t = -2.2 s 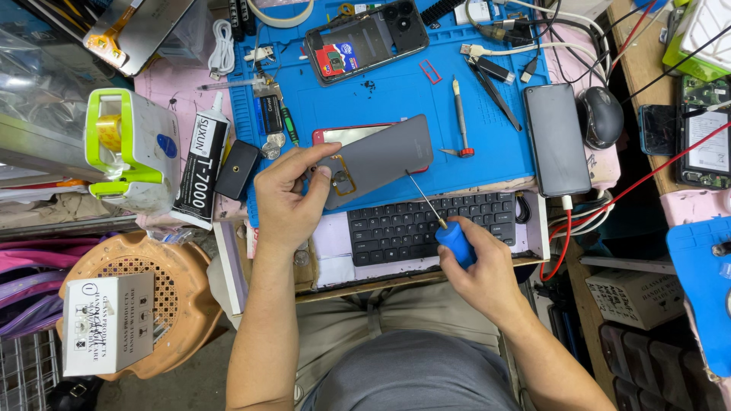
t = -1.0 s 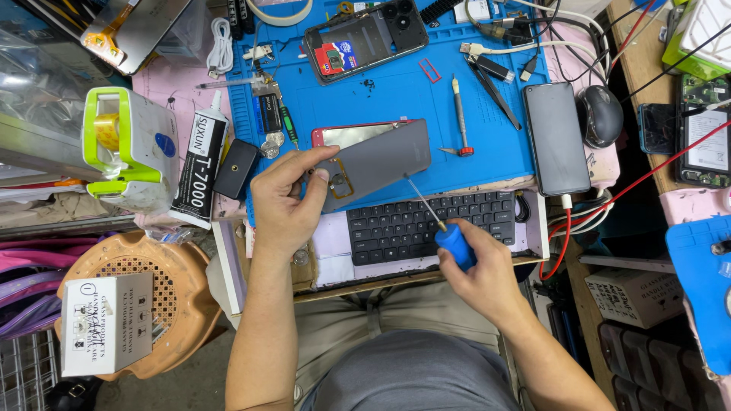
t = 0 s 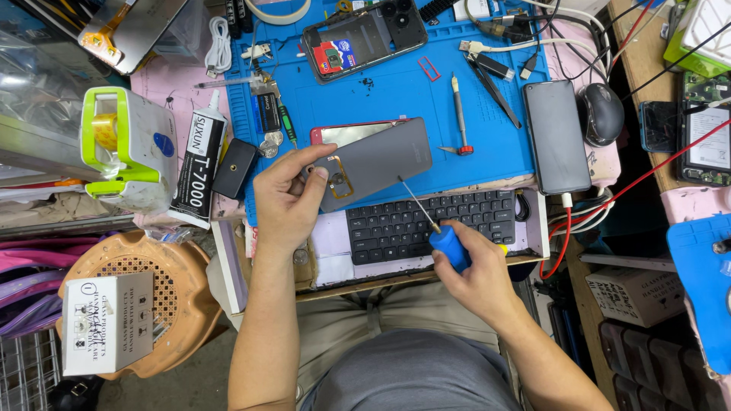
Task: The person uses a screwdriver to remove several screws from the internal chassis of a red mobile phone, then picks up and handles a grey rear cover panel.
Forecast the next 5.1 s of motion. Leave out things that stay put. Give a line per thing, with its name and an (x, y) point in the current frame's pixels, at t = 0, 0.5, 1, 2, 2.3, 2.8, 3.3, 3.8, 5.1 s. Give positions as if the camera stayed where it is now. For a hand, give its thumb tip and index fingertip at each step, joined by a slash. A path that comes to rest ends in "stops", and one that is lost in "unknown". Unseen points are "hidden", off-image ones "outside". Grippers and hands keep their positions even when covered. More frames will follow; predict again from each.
grey phone rear cover panel: (373, 164) (377, 174) (380, 180) (381, 182) (381, 183) (380, 185) (382, 184) (382, 185) (365, 148)
blue-handled electric screwdriver tool: (449, 245) (459, 229) (451, 226) (439, 231) (436, 233) (434, 232) (437, 234) (436, 233) (461, 229)
left hand: (324, 172)/(330, 147) (330, 176)/(340, 154) (335, 183)/(347, 158) (338, 184)/(350, 160) (338, 186)/(350, 161) (339, 186)/(351, 161) (340, 186)/(350, 162) (338, 186)/(350, 163) (315, 173)/(312, 161)
right hand: (438, 253)/(446, 222) (446, 235)/(453, 210) (440, 231)/(446, 208) (429, 238)/(432, 213) (424, 238)/(430, 214) (424, 239)/(430, 213) (424, 239)/(428, 214) (424, 239)/(429, 213) (454, 227)/(447, 207)

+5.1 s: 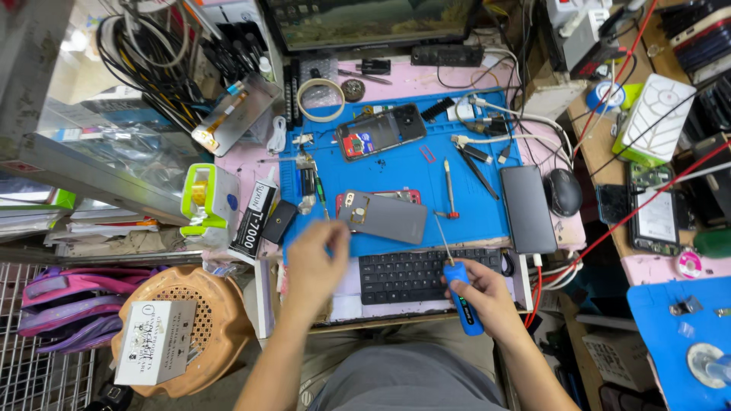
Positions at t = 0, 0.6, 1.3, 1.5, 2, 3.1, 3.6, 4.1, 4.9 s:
grey phone rear cover panel: (384, 217) (390, 219) (392, 229) (388, 229) (364, 218) (367, 224) stops
blue-handled electric screwdriver tool: (459, 285) (450, 282) (453, 278) (455, 277) (453, 274) (441, 274) stops
left hand: (344, 234)/(342, 225) (400, 249)/(399, 224) (398, 255)/(392, 243) (379, 251)/(355, 223) (341, 205)/(355, 199) (345, 219)/(357, 206) stops
right hand: (453, 284)/(448, 266) (444, 280)/(440, 262) (446, 275)/(443, 256) (448, 273)/(445, 255) (446, 276)/(443, 257) (433, 277)/(438, 262) stops

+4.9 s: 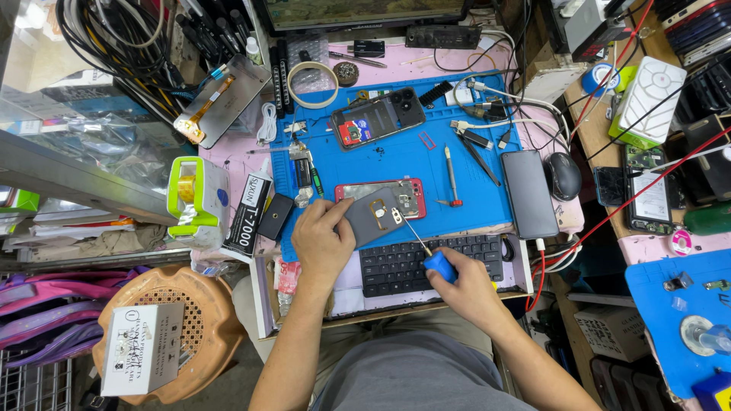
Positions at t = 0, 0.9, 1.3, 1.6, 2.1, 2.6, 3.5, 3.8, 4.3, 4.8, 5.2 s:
grey phone rear cover panel: (362, 221) (365, 228) (365, 229) (366, 228) (362, 222) (360, 207) (364, 188) (369, 182) (369, 176) (379, 163) (349, 166)
blue-handled electric screwdriver tool: (440, 267) (440, 261) (435, 260) (436, 259) (440, 260) (452, 262) (435, 269) (427, 272) (432, 267) (435, 260) (422, 263)
left hand: (339, 217)/(351, 200) (345, 219)/(359, 207) (346, 220)/(361, 208) (347, 220)/(360, 208) (348, 207)/(364, 199) (355, 229)/(335, 218) (344, 218)/(320, 186) (346, 213)/(339, 194) (344, 209)/(338, 190) (353, 197)/(347, 183) (358, 203)/(343, 184)
right hand: (431, 271)/(434, 255) (432, 265)/(434, 253) (426, 265)/(429, 250) (427, 264)/(431, 254) (429, 264)/(431, 252) (443, 265)/(447, 247) (426, 277)/(428, 255) (419, 279)/(421, 255) (424, 272)/(427, 249) (426, 266)/(430, 241) (413, 269)/(413, 248)

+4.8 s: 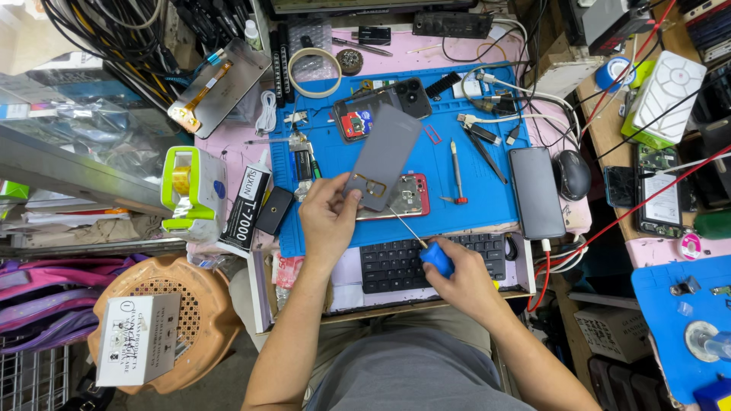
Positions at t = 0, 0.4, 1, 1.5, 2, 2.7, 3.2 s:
grey phone rear cover panel: (383, 158) (351, 161) (346, 163) (345, 165) (350, 167) (389, 172) (390, 175)
left hand: (355, 193)/(349, 178) (360, 198)/(345, 179) (363, 204)/(354, 180) (362, 207)/(353, 183) (361, 208)/(349, 179) (354, 206)/(363, 160) (355, 206)/(365, 162)
right hand: (428, 264)/(433, 239) (414, 267)/(415, 246) (414, 266)/(415, 246) (415, 267)/(416, 246) (421, 269)/(422, 247) (431, 276)/(433, 244) (433, 279)/(434, 248)

